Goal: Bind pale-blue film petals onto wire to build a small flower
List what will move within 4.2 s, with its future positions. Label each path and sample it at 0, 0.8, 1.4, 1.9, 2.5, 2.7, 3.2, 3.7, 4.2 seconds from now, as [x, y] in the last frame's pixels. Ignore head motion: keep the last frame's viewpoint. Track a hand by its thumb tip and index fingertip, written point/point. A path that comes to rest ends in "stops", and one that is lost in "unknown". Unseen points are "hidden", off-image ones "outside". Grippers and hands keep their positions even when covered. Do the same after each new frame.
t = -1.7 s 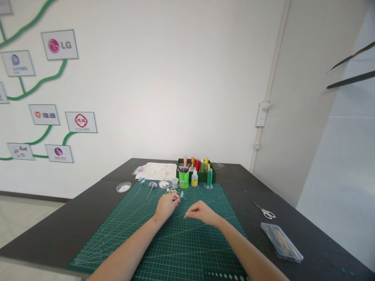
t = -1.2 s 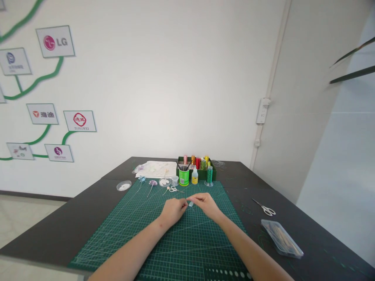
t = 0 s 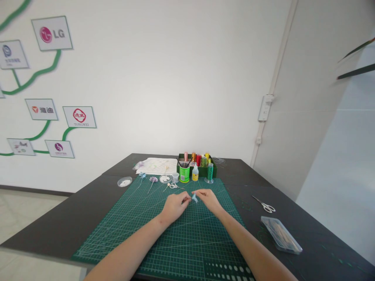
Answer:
pale-blue film flower on wire stem: [195, 198] [184, 190] [183, 190] [186, 191] [190, 193] [190, 191] stops
left hand: [190, 200]/[191, 202] [183, 194]/[184, 193] [186, 193]/[185, 195] [186, 196]/[186, 197] [189, 197]/[187, 200] [190, 197]/[188, 199] [189, 192]/[191, 198] [190, 195]/[192, 199] [188, 192]/[188, 196]
right hand: [195, 192]/[191, 195] [190, 195]/[188, 201] [196, 188]/[198, 191] [191, 195]/[189, 190] [188, 196]/[188, 198] [189, 194]/[189, 196] stops

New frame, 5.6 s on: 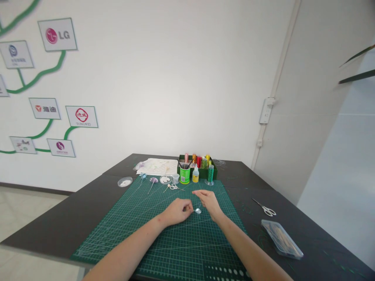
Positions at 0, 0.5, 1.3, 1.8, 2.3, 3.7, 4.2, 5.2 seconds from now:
pale-blue film flower on wire stem: [197, 211] [195, 200] [186, 191] [184, 190] [184, 191] [196, 210] stops
left hand: [192, 210]/[193, 215] [190, 202]/[190, 205] [183, 193]/[183, 196] [180, 192]/[181, 195] [180, 193]/[181, 196] [188, 210]/[192, 213] [190, 211]/[193, 214] [192, 212]/[194, 213]
right hand: [194, 191]/[192, 193] [193, 197]/[192, 201] [192, 204]/[190, 208] [192, 206]/[190, 210] [191, 207]/[190, 212] [194, 194]/[190, 198] stops

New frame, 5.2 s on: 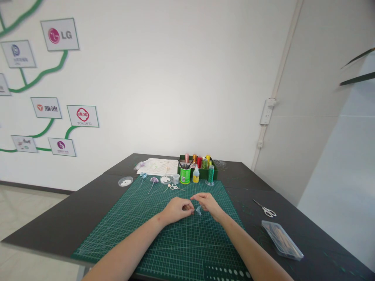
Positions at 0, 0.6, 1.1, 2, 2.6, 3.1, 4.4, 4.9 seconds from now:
pale-blue film flower on wire stem: [198, 210] [197, 205] [197, 205] [193, 197] [190, 192] [188, 190] [191, 191] [193, 191]
left hand: [192, 212]/[194, 213] [192, 206]/[194, 207] [193, 207]/[193, 209] [190, 200]/[189, 203] [190, 195]/[188, 198] [188, 193]/[186, 197] [191, 196]/[190, 199] [191, 195]/[192, 200]
right hand: [193, 196]/[191, 200] [194, 195]/[192, 201] [197, 189]/[192, 197] [199, 186]/[193, 198] [202, 185]/[198, 196] [193, 195]/[191, 195] stops

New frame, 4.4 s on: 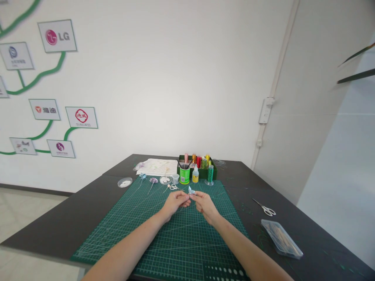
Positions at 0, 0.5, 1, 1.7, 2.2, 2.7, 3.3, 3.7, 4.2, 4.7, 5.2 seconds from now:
pale-blue film flower on wire stem: [190, 191] [192, 191] [192, 192] [192, 192] [190, 190] [186, 188] [194, 204] [196, 206] [197, 204] [196, 202] [189, 191]
left hand: [190, 196]/[189, 199] [190, 195]/[191, 200] [190, 195]/[191, 203] [190, 195]/[191, 202] [189, 194]/[190, 198] [185, 191]/[185, 195] [188, 206]/[189, 208] [190, 208]/[192, 210] [191, 208]/[193, 210] [191, 206]/[193, 208] [185, 195]/[186, 197]

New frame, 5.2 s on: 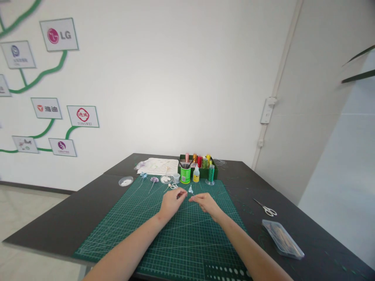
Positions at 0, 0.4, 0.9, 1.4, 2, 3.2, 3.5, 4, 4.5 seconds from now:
pale-blue film flower on wire stem: [190, 190] [187, 188] [186, 190] [186, 190] [187, 192] [197, 204] [196, 201] [189, 193] [186, 191]
left hand: [186, 194]/[187, 196] [183, 192]/[185, 193] [182, 194]/[183, 196] [183, 194]/[185, 196] [184, 195]/[186, 197] [191, 207]/[193, 206] [191, 204]/[192, 204] [186, 198]/[187, 197] [185, 194]/[186, 197]
right hand: [191, 197]/[189, 202] [191, 201]/[189, 205] [191, 201]/[189, 206] [191, 202]/[190, 208] [195, 206]/[195, 210] [196, 192]/[192, 195] [195, 194]/[193, 198] [192, 198]/[191, 202] [194, 194]/[192, 198]

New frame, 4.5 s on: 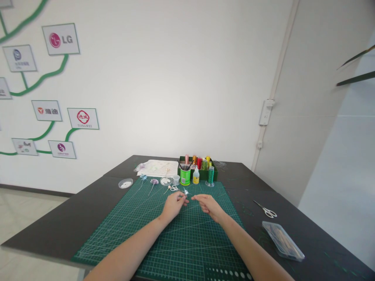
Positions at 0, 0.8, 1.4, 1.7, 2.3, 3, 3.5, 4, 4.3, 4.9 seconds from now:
pale-blue film flower on wire stem: [186, 193] [188, 195] [187, 196] [188, 198] [196, 210] [195, 203] [187, 193] [184, 191] [185, 193] [190, 207]
left hand: [185, 196]/[186, 199] [185, 199]/[186, 201] [183, 200]/[184, 201] [185, 203]/[186, 205] [191, 212]/[192, 215] [190, 206]/[192, 208] [183, 196]/[184, 199] [180, 193]/[182, 197] [180, 196]/[182, 199] [187, 208]/[187, 210]
right hand: [195, 196]/[192, 200] [190, 202]/[186, 199] [191, 201]/[189, 203] [191, 198]/[190, 202] [192, 195]/[190, 198] [196, 198]/[194, 201] [193, 205]/[193, 209] [191, 213]/[190, 216] [190, 215]/[188, 218] [191, 206]/[189, 210]

